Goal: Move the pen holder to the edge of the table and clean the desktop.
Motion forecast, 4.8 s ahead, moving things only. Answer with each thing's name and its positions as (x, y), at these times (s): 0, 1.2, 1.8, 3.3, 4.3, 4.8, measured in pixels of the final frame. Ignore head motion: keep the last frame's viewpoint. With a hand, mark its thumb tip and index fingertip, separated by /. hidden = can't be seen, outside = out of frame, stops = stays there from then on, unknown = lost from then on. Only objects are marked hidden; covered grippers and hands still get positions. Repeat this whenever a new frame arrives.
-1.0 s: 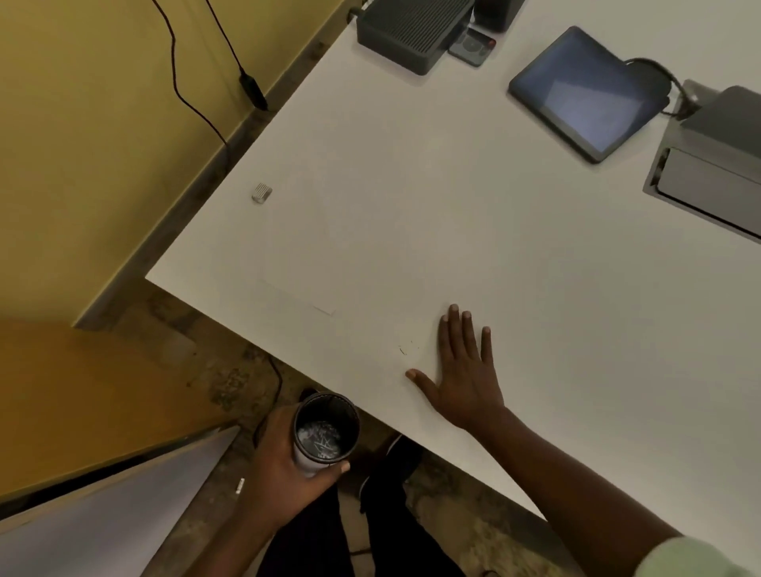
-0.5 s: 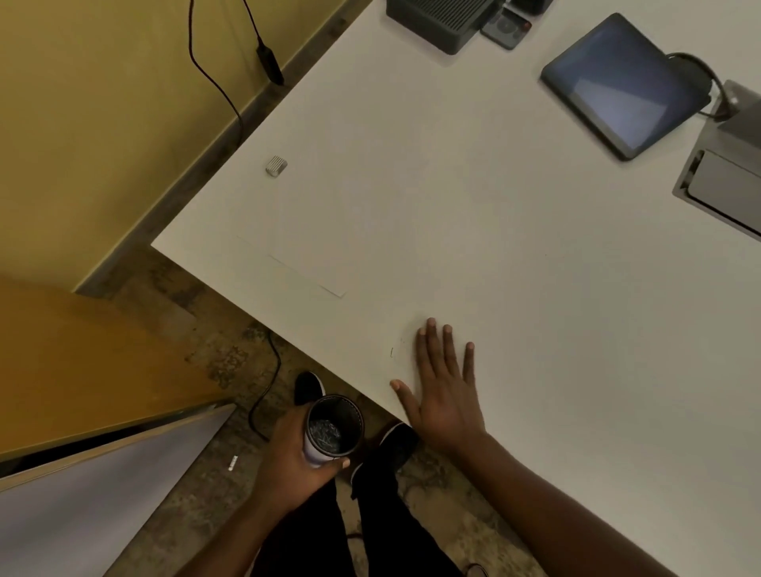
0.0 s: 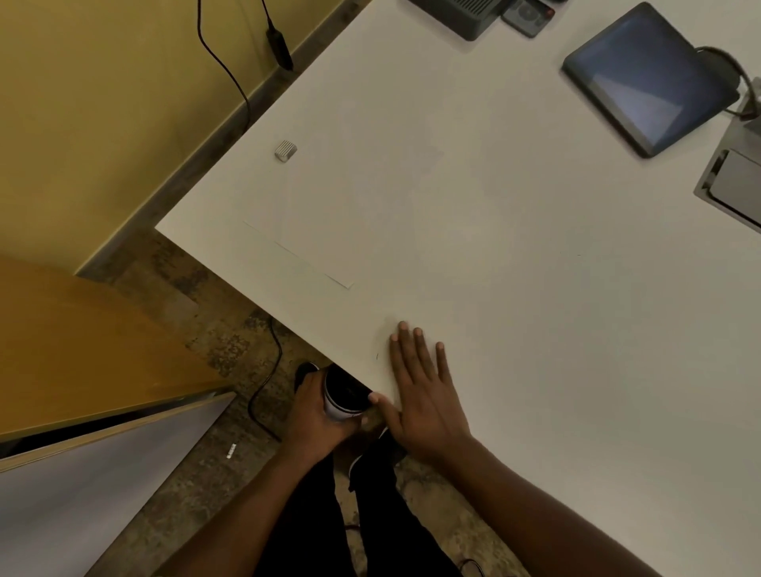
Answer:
black mesh pen holder: (345, 393) (338, 385) (337, 383) (327, 387) (325, 392) (306, 410)
left hand: (370, 418)/(341, 369) (359, 414)/(329, 365) (355, 410)/(327, 362) (349, 403)/(328, 371) (353, 402)/(326, 375) (335, 438)/(312, 385)
right hand: (376, 390)/(400, 334) (365, 356)/(397, 304) (371, 368)/(403, 316) (342, 389)/(357, 356) (335, 393)/(347, 357) (318, 398)/(320, 392)

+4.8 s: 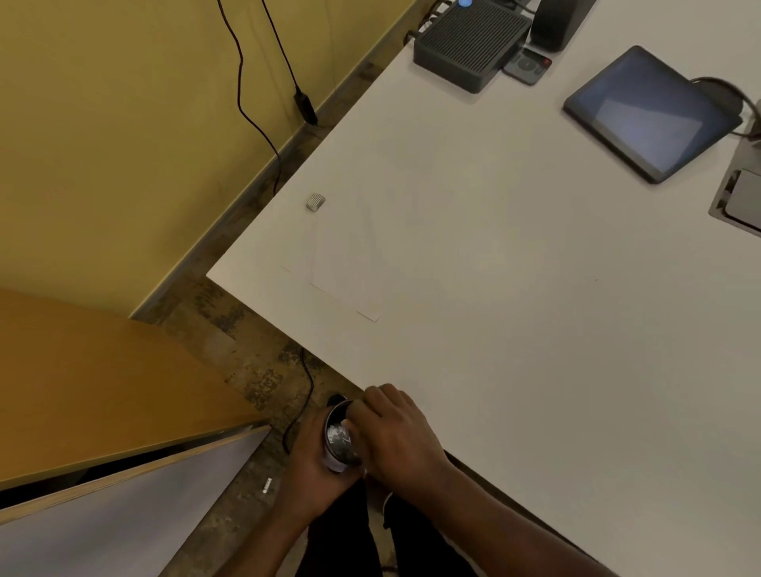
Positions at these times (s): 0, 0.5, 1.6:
black mesh pen holder: (340, 438) (389, 379) (610, 264)
left hand: (368, 465)/(345, 414) (417, 412)/(387, 346) (396, 277)/(392, 248)
right hand: (351, 425)/(352, 420) (434, 415)/(416, 381) (599, 288)/(605, 286)

